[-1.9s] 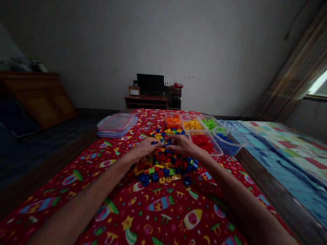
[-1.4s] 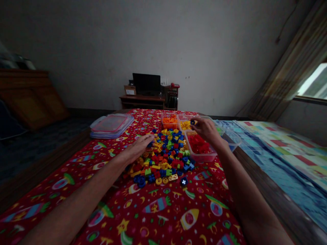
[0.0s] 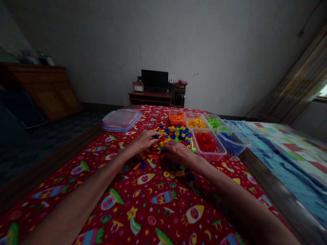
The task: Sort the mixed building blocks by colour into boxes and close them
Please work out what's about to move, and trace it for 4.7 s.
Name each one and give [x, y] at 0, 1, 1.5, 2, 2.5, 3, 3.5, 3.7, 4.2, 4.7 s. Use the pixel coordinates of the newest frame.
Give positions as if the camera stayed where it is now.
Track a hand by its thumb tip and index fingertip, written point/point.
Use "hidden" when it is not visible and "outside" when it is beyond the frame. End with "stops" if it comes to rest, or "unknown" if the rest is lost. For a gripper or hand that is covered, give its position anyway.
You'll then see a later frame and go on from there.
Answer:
small blue building block: [164, 151] [208, 116] hidden hidden hidden hidden hidden hidden hidden hidden
small blue building block: hidden hidden hidden [157, 137] [159, 139] [168, 140] [187, 127] [223, 115] hidden hidden
left hand: [158, 139]/[162, 136] [161, 134]/[162, 133] [151, 148]/[152, 147] [157, 139]/[159, 136] [160, 141]/[162, 138] [168, 142]/[169, 141] [175, 138]/[176, 143] [198, 180]/[205, 169] [185, 166]/[189, 164] [168, 143]/[170, 140]
right hand: [166, 153]/[164, 153] [205, 119]/[203, 115] [224, 119]/[223, 117] [164, 161]/[162, 163] [163, 161]/[164, 162] [170, 144]/[169, 141] [188, 130]/[182, 126] [223, 118]/[220, 113] [225, 121]/[222, 119] [194, 142]/[193, 146]

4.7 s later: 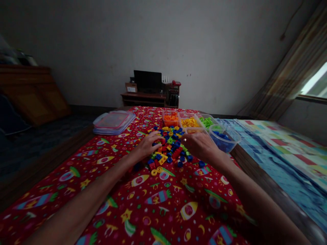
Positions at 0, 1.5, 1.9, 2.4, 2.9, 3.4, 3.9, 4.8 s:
small blue building block: hidden [176, 128] [223, 124] hidden hidden hidden hidden hidden
left hand: [161, 144]/[164, 141] [152, 131]/[153, 136] [141, 134]/[143, 135] [140, 138]/[142, 134] [149, 144]/[154, 140] [149, 145]/[153, 140] [147, 147]/[150, 141] [160, 139]/[159, 140]
right hand: [187, 142]/[186, 145] [173, 131]/[170, 128] [218, 123]/[221, 120] [177, 136]/[172, 133] [177, 142]/[172, 142] [159, 151]/[155, 152] [165, 148]/[161, 144] [158, 146]/[155, 136]

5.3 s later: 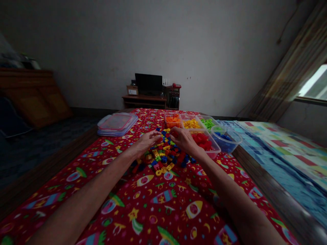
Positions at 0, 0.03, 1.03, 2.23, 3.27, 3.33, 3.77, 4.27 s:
small yellow building block: [171, 133] [172, 133] [194, 127] hidden hidden hidden hidden hidden
small yellow building block: hidden hidden hidden hidden [167, 143] [168, 143] [187, 118] hidden
left hand: [164, 135]/[162, 135] [164, 135]/[162, 134] [148, 134]/[148, 131] [151, 154]/[157, 154] [165, 140]/[162, 134] [166, 140]/[161, 134] [142, 129]/[144, 127] [146, 137]/[146, 135]
right hand: [170, 137]/[169, 134] [171, 137]/[169, 133] [193, 129]/[192, 128] [168, 151]/[166, 150] [162, 147]/[159, 144] [162, 147]/[160, 145] [186, 121]/[186, 119] unknown

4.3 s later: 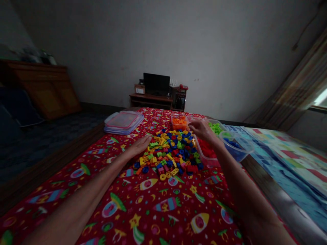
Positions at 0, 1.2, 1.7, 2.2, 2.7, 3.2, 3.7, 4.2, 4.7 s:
left hand: [151, 138]/[152, 136] [167, 143]/[165, 143] [146, 152]/[145, 150] [155, 143]/[154, 143] [152, 148]/[158, 148] [162, 143]/[163, 141] [167, 138]/[165, 140] [171, 140]/[169, 135] [168, 139]/[168, 136]

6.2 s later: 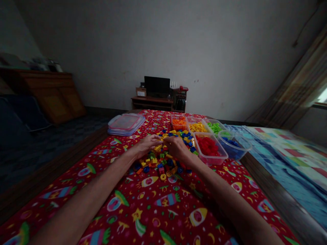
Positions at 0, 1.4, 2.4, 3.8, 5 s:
left hand: [164, 143]/[163, 141] [152, 136]/[155, 136] [153, 141]/[157, 140] [152, 142]/[157, 140] [157, 168]/[162, 153]
right hand: [166, 143]/[164, 147] [189, 126]/[188, 125] [184, 133]/[182, 130] [183, 136]/[180, 135] [181, 144]/[177, 139]

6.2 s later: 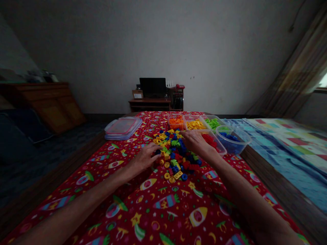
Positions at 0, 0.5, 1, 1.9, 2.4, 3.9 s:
left hand: [160, 154]/[163, 150] [171, 146]/[173, 143] [164, 139]/[167, 135] [168, 140]/[170, 136] [176, 139]/[174, 136] [170, 148]/[172, 148]
right hand: [185, 138]/[180, 136] [185, 143]/[180, 138] [185, 137]/[179, 132] [182, 139]/[176, 133] [173, 140]/[173, 137] [183, 151]/[179, 150]

